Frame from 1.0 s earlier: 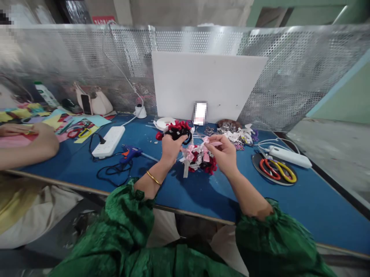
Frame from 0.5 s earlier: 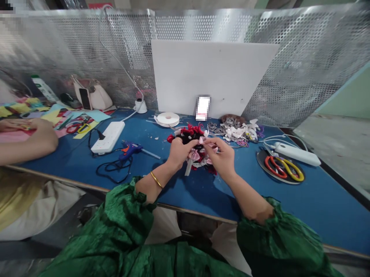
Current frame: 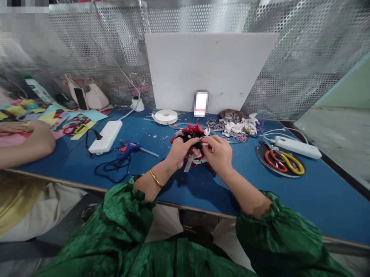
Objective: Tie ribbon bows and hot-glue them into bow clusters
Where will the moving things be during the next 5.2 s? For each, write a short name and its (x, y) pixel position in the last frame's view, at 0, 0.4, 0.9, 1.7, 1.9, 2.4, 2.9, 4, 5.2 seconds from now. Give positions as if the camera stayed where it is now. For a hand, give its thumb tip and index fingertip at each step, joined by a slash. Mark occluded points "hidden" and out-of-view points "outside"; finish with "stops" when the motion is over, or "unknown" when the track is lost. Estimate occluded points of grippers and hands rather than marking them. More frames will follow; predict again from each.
bundle of red, pink and white ribbon bows on black hair ties: (194, 145) (199, 144) (199, 143) (198, 144) (200, 143) (202, 143) (200, 143) (203, 148) (206, 148)
left hand: (200, 138)/(199, 145) (193, 135)/(198, 136) (193, 134)/(200, 137) (187, 127)/(208, 144) (189, 127)/(210, 148) (203, 135)/(206, 157) (202, 147)/(205, 151) (206, 143)/(207, 147) (207, 140)/(206, 149)
right hand: (204, 143)/(200, 143) (208, 141)/(204, 143) (210, 141)/(205, 143) (205, 144)/(202, 143) (201, 149)/(203, 141) (205, 146)/(205, 141) (207, 145)/(208, 145) (211, 139)/(208, 137) (212, 141)/(208, 143)

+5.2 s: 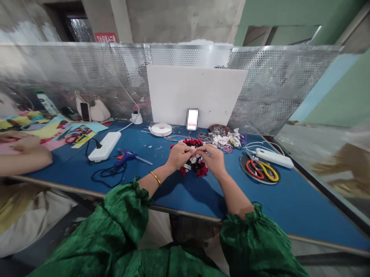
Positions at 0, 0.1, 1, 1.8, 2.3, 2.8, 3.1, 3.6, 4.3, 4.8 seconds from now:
left hand: (195, 149)/(194, 157) (195, 149)/(195, 155) (195, 153)/(196, 156) (191, 149)/(189, 150) (194, 152)/(197, 153) (194, 151)/(194, 152) (194, 151)/(193, 152) (194, 154)/(191, 154) (194, 154)/(195, 154) (193, 155)/(192, 157)

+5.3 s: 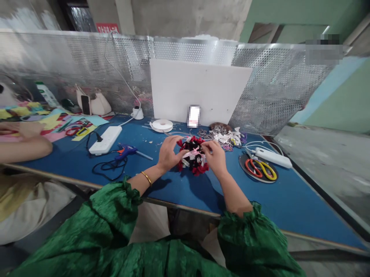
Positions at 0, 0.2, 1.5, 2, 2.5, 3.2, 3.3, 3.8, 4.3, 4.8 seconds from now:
bundle of red, pink and white ribbon bows on black hair ties: (193, 155) (193, 155) hidden hidden (257, 132) stops
blue hot glue gun: (127, 151) (127, 151) (127, 151) (127, 151) (127, 151) (127, 151) (127, 151) (127, 152) (125, 147) (170, 165)
left hand: (187, 149)/(184, 141) (180, 142)/(183, 148) (181, 150)/(182, 152) (179, 149)/(179, 152) (178, 149)/(178, 153) (184, 156)/(182, 161) (184, 161)/(183, 164) (128, 158)/(118, 157) (123, 153)/(115, 154) (166, 175)/(160, 174)
right hand: (204, 148)/(201, 149) (203, 158)/(205, 157) unknown

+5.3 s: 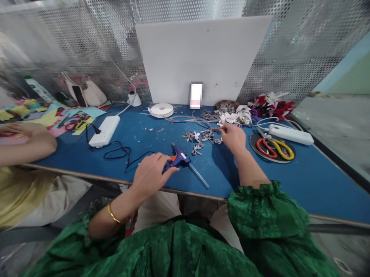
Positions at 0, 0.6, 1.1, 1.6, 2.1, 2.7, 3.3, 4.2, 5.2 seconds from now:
small bow on a pink hair tie: hidden hidden hidden hidden (203, 123) (150, 114) (149, 117) (148, 123) (148, 123)
left hand: (178, 169)/(171, 161) (199, 141)/(192, 137) (198, 136)/(194, 135) (204, 124)/(204, 115) (200, 121)/(199, 123) (153, 116)/(151, 117) (150, 120)/(148, 114) (170, 133)/(172, 129) (157, 147)/(162, 138)
right hand: (222, 130)/(220, 131) (219, 134)/(218, 136) (227, 131)/(222, 129) (223, 128)/(216, 125) (221, 124)/(218, 123) (212, 131)/(211, 132) (210, 134)/(210, 136) (208, 137)/(207, 139) (208, 140)/(207, 142)

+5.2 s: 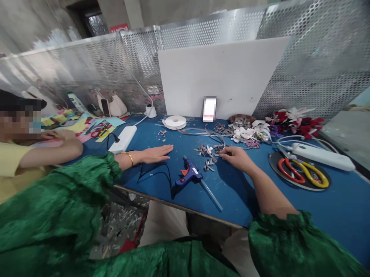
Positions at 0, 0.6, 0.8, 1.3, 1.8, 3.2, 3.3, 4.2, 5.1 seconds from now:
left hand: (169, 159)/(174, 149) (172, 157)/(174, 147) (159, 168)/(166, 157) (157, 140)/(152, 132) (158, 156)/(157, 148) (197, 146)/(202, 145) (193, 147)/(199, 147) (164, 140)/(164, 142) (191, 183)/(186, 179)
right hand: (222, 155)/(221, 158) (222, 157)/(222, 158) (222, 157)/(221, 158) (222, 157)/(221, 160) (222, 157)/(222, 159) (225, 151)/(224, 154) (225, 151)/(224, 154) (244, 151)/(241, 152) (234, 175)/(231, 176)

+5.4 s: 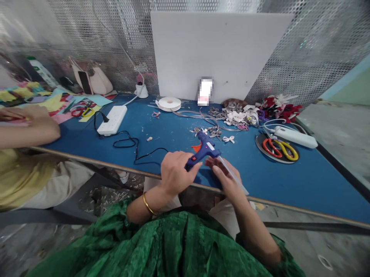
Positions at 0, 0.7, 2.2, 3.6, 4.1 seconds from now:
blue hot glue gun: (204, 149) (253, 138) (231, 139) (233, 148) (233, 148)
small grey ribbon bow: (204, 144) (203, 144) (214, 143) (204, 132) (204, 133)
left hand: (200, 163)/(195, 159) (200, 143)/(195, 146) (212, 141)/(213, 143) (203, 130)/(204, 132) (202, 130)/(204, 132)
right hand: (212, 167)/(209, 161) (244, 139)/(241, 137) (220, 138)/(220, 141) (222, 150)/(222, 146) (221, 150)/(221, 145)

